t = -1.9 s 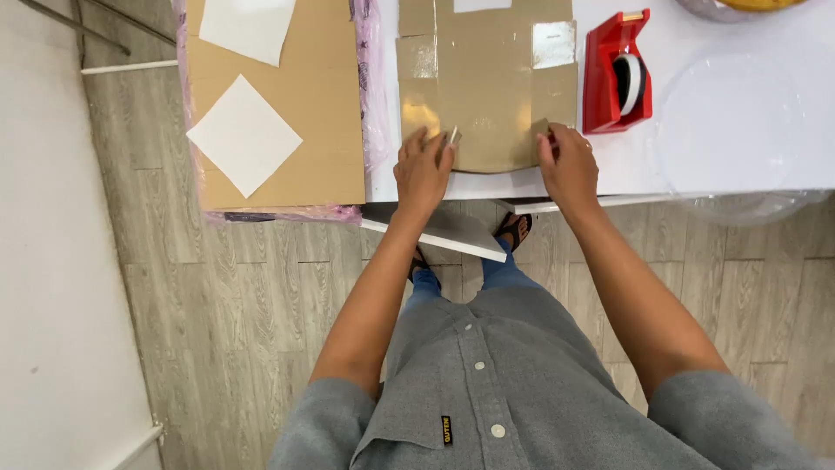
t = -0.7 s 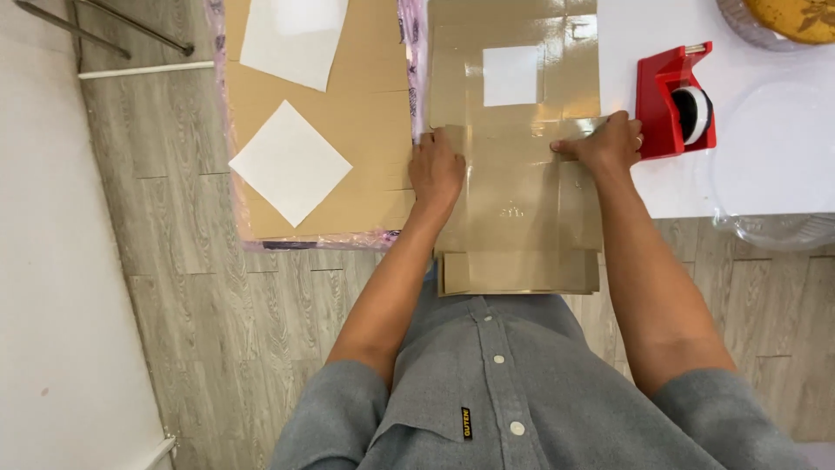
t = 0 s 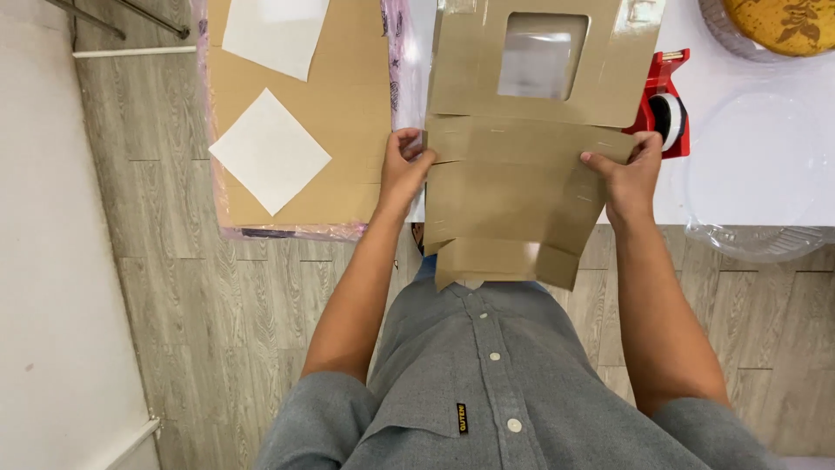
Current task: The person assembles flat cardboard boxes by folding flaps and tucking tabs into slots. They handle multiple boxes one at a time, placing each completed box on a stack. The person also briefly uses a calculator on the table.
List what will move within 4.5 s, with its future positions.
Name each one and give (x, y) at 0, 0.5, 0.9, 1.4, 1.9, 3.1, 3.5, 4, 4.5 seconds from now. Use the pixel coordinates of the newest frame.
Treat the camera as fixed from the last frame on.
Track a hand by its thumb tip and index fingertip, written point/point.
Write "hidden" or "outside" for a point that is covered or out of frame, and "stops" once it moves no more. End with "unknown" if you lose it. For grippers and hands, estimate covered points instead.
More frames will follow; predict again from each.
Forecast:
brown cardboard box blank with window: (522, 144) (515, 134) (506, 135) (509, 142) (515, 144) (500, 153) (504, 162) (499, 161) (493, 160)
left hand: (433, 154)/(417, 132) (446, 142)/(437, 119) (480, 154)/(474, 127) (452, 158)/(458, 141) (485, 192)/(478, 143) (470, 169)/(470, 138) (487, 153)/(448, 134) (477, 131)/(461, 132) (463, 122)/(445, 123)
right hand: (581, 156)/(627, 140) (575, 137)/(606, 110) (532, 174)/(538, 124) (536, 180)/(553, 129) (510, 184)/(530, 146) (510, 180)/(524, 159) (527, 152)/(564, 146) (521, 141)/(549, 139) (521, 156)/(545, 141)

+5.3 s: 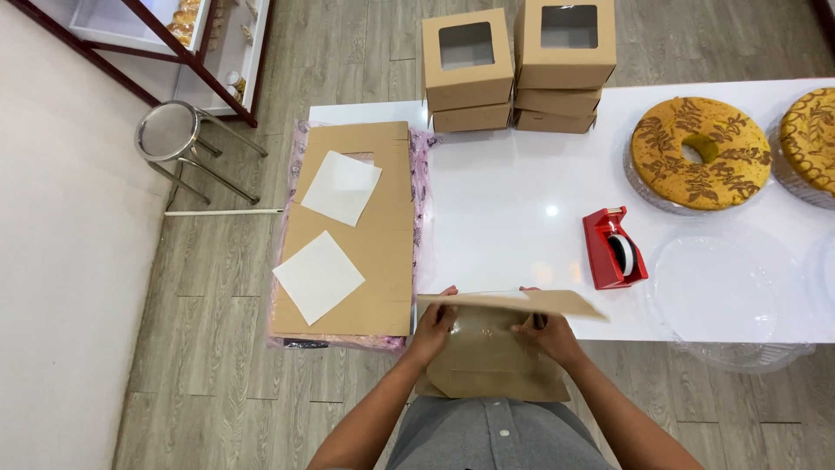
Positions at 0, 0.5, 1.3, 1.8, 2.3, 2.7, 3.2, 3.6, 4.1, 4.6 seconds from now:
brown cardboard box blank with window: (496, 339) (514, 248) (499, 345) (681, 281) (721, 316) (707, 319) (747, 346) (591, 297) (483, 243) (545, 232)
left hand: (453, 309)/(456, 292) (447, 235)/(428, 270) (415, 306)/(416, 318) (540, 284)/(555, 262) (634, 312)/(581, 295) (592, 295)/(579, 263) (635, 339)/(566, 243) (486, 281)/(509, 246) (431, 175)/(439, 124) (512, 166)/(503, 130)
right hand: (509, 327)/(524, 288) (616, 267)/(598, 236) (612, 334)/(615, 320) (709, 253)/(715, 237) (757, 302)/(705, 271) (818, 291)/(824, 223) outside outside/(779, 297) (582, 178)/(614, 177) (623, 179)/(656, 170)

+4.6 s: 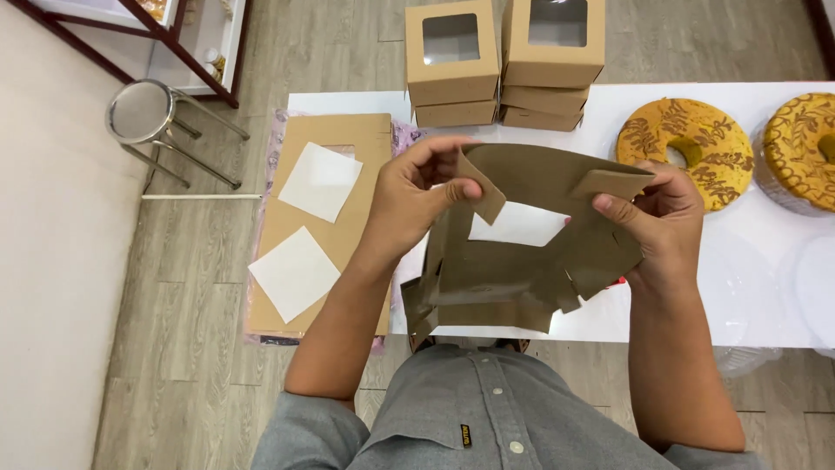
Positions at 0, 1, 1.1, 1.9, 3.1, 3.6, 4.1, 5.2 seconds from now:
brown cardboard box blank with window: (515, 255) (460, 262) (445, 268) (457, 256) (493, 231) (488, 261) (513, 282) (462, 289)
brown cardboard box blank with window: hidden hidden hidden hidden hidden hidden (505, 385) (465, 349)
left hand: (483, 188)/(475, 148) (420, 184)/(416, 176) (411, 183)/(407, 179) (412, 167)/(447, 157) (438, 197)/(434, 183) (423, 312)/(415, 308) (427, 320)/(424, 328) (401, 333)/(412, 317)
right hand: (597, 201)/(630, 194) (553, 211)/(561, 206) (542, 206)/(554, 209) (527, 183)/(512, 155) (538, 192)/(550, 178) (551, 344)/(555, 337) (603, 330)/(589, 319) (551, 322)/(525, 290)

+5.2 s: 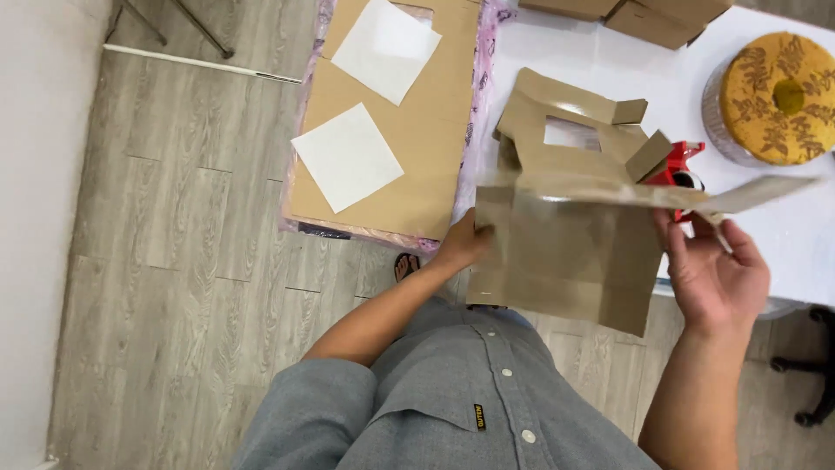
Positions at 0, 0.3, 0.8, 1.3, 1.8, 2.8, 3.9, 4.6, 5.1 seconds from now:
brown cardboard box blank with window: (607, 183) (603, 182) (542, 172) (554, 186) outside (391, 36) stops
brown cardboard box blank with window: (561, 255) (557, 248) (591, 265) (532, 89) (549, 231) (588, 184) (577, 183) (561, 177) (572, 162)
left hand: (492, 229)/(496, 216) (485, 220)/(482, 202) (495, 253)/(489, 240) (503, 251)/(494, 237) (503, 254)/(511, 246) (518, 278)/(518, 263) (503, 235)/(500, 231) (506, 230)/(501, 238) (504, 234)/(498, 241)
right hand: (726, 227)/(694, 192) (724, 242)/(716, 219) (559, 256)/(554, 258) (643, 236)/(627, 239) (533, 38)/(525, 41) (585, 298)/(590, 287) (531, 245)/(530, 243) (509, 233)/(512, 232) (514, 236)/(514, 234)

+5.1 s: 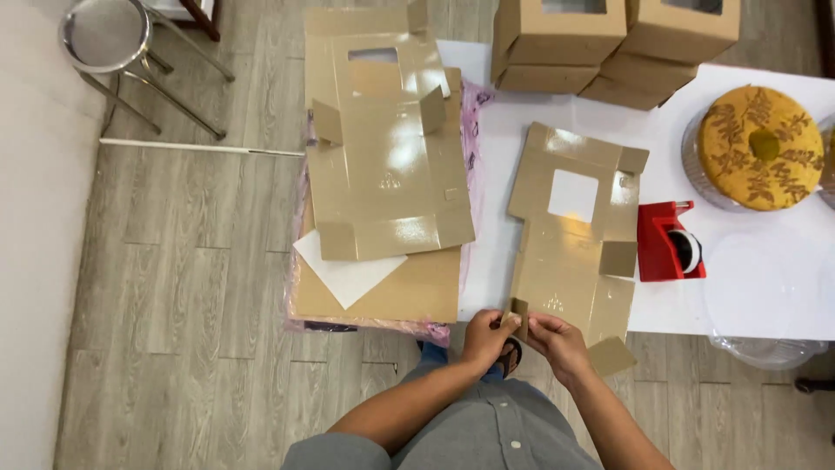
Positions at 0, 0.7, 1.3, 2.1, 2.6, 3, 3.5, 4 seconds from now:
brown cardboard box blank with window: (574, 242) (569, 251) (569, 243) (566, 239) (569, 245) (546, 234) (564, 233) (567, 229)
left hand: (517, 318)/(510, 323) (508, 314)/(504, 315) (525, 315)/(517, 315) (566, 340)/(552, 346) (652, 341)/(616, 336) (599, 311)/(589, 314) (582, 318)/(572, 304) (577, 317)/(571, 304)
right hand: (527, 321)/(526, 316) (517, 321)/(517, 307) (537, 318)/(531, 311) (552, 329)/(541, 327) (646, 318)/(664, 307) (612, 325)/(612, 318) (607, 322)/(645, 298) (611, 328)/(662, 295)

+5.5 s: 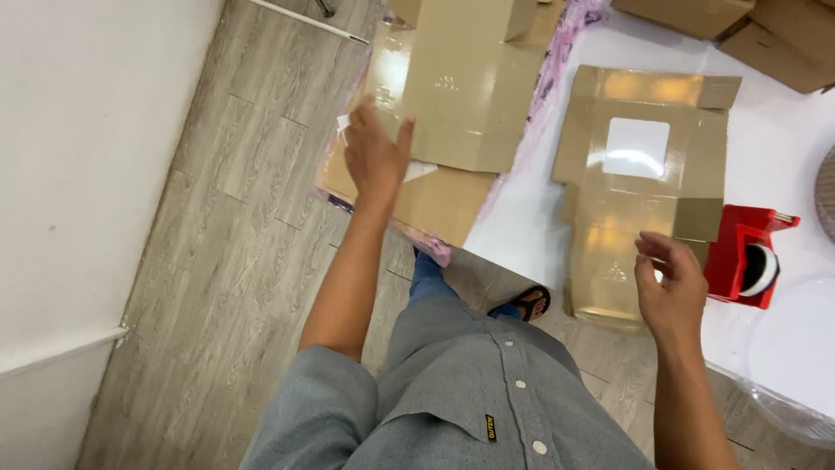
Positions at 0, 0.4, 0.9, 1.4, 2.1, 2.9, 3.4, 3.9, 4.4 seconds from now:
brown cardboard box blank with window: (450, 65) (453, 16) outside (453, 18) (446, 47) (408, 70) (416, 83) (426, 96) (433, 80)
white square paper liner: hidden hidden (436, 69) (512, 144) (618, 247) (583, 237) stops
white square paper liner: (417, 170) (417, 170) (417, 170) (417, 170) (417, 170) (398, 175) (414, 107) (405, 106) (405, 106)
left hand: (409, 119)/(370, 98) (358, 26)/(373, 31) outside (327, 42)/(342, 41) (352, 73)/(353, 75) (318, 138)/(329, 127) (325, 152)/(330, 141) (341, 149)/(341, 142) (367, 117)/(369, 88)
right hand: (646, 258)/(642, 236) (452, 191)/(444, 186) (424, 72)/(457, 56) (493, 148)/(487, 139) (601, 278)/(599, 266) (406, 185)/(411, 175) (383, 158)/(398, 141) (426, 188)/(434, 189) (442, 145)/(456, 142)

